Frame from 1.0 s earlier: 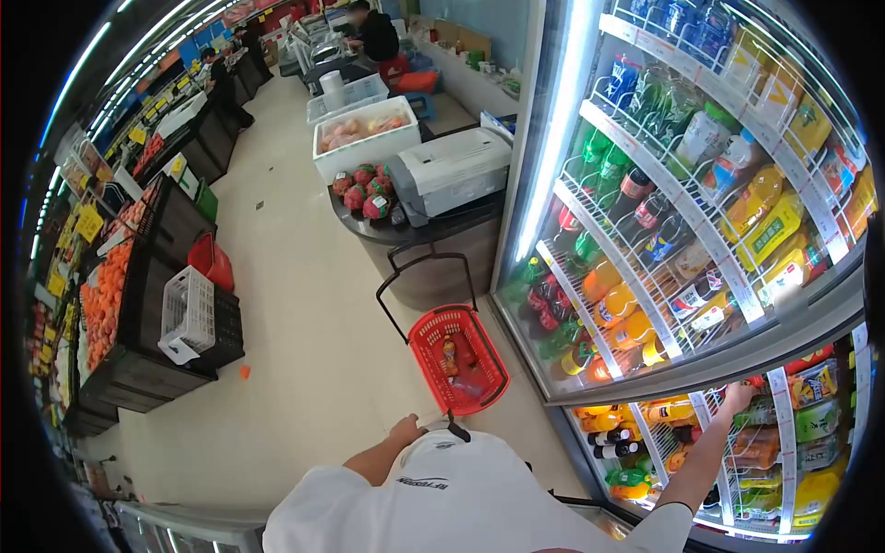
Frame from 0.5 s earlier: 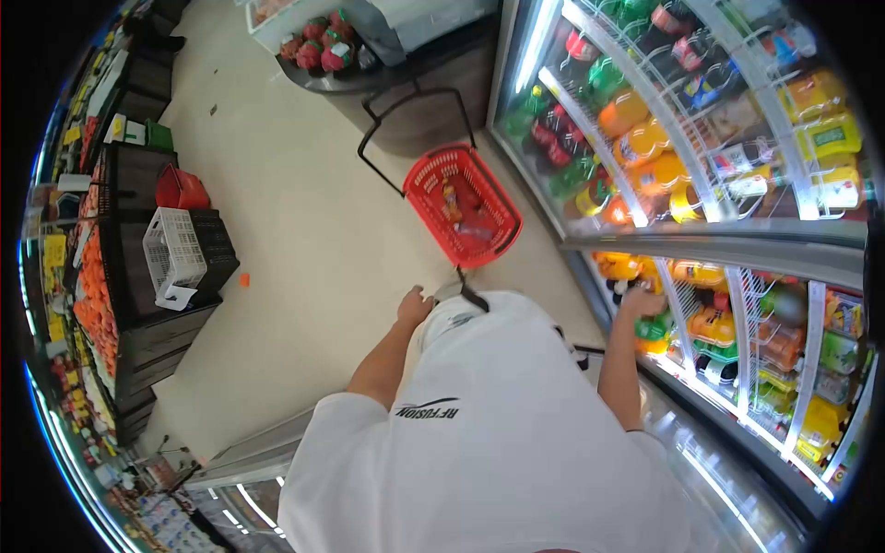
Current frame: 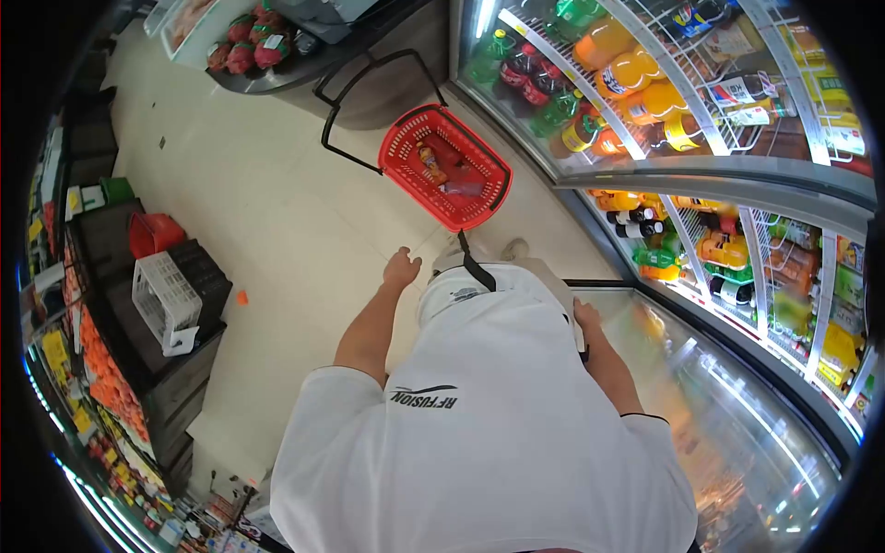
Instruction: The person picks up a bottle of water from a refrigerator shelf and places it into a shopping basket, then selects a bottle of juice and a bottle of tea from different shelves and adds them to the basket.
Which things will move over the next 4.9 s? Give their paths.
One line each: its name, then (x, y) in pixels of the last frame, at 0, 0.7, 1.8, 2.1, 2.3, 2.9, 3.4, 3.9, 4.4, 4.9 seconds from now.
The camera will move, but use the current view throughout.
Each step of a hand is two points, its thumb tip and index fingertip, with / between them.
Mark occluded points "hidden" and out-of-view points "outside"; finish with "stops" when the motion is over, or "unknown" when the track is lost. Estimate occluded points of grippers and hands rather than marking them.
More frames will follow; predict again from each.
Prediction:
dark drink bottle with red label and yellow cap: (442, 149) (442, 149) (445, 165) (445, 156) (462, 151) (517, 235) (564, 237) (701, 247) (809, 276) (808, 236)
left hand: (420, 260)/(407, 250) (436, 230)/(428, 221) (467, 175)/(466, 176) (464, 171)/(465, 174) (468, 160)/(469, 163) (515, 236)/(514, 242) (584, 239)/(581, 248) (644, 237)/(645, 260) (420, 275)/(418, 282) (480, 261)/(474, 259)
right hand: (576, 296)/(582, 307) (566, 329)/(572, 338) (517, 232)/(519, 222) (520, 237)/(522, 228) (520, 237)/(523, 229) (545, 250)/(554, 218) (555, 246)/(563, 218) (686, 252)/(702, 247) (804, 268)/(808, 276) (801, 228)/(803, 243)

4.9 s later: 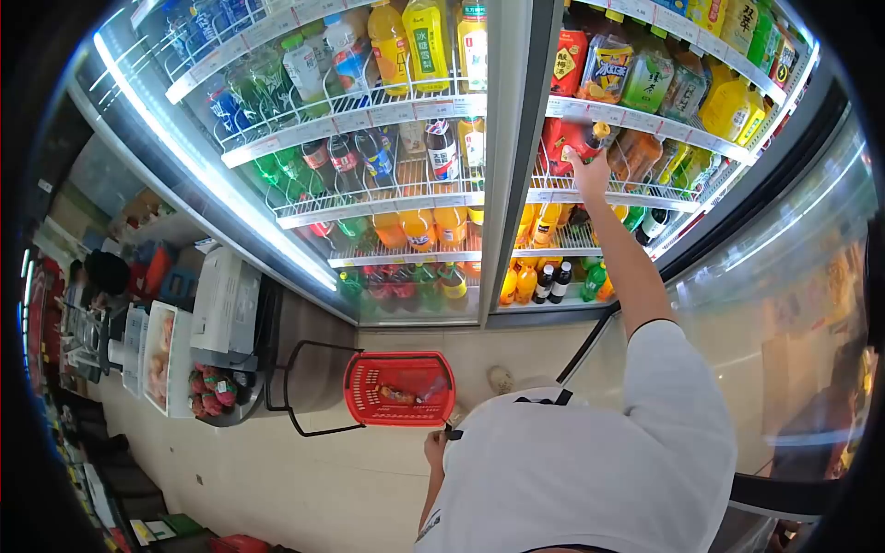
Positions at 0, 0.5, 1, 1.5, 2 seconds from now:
dark drink bottle with red label and yellow cap: (575, 144) (565, 150) (574, 146) (564, 156) (561, 157)
left hand: (441, 434)/(441, 435) (429, 463)/(428, 470) (444, 447)/(441, 451) (430, 453)/(429, 457) (431, 447)/(430, 451)
right hand: (568, 149)/(589, 147) (564, 160)/(567, 135) (574, 153)/(579, 151) (561, 130)/(588, 125) (552, 136)/(577, 131)

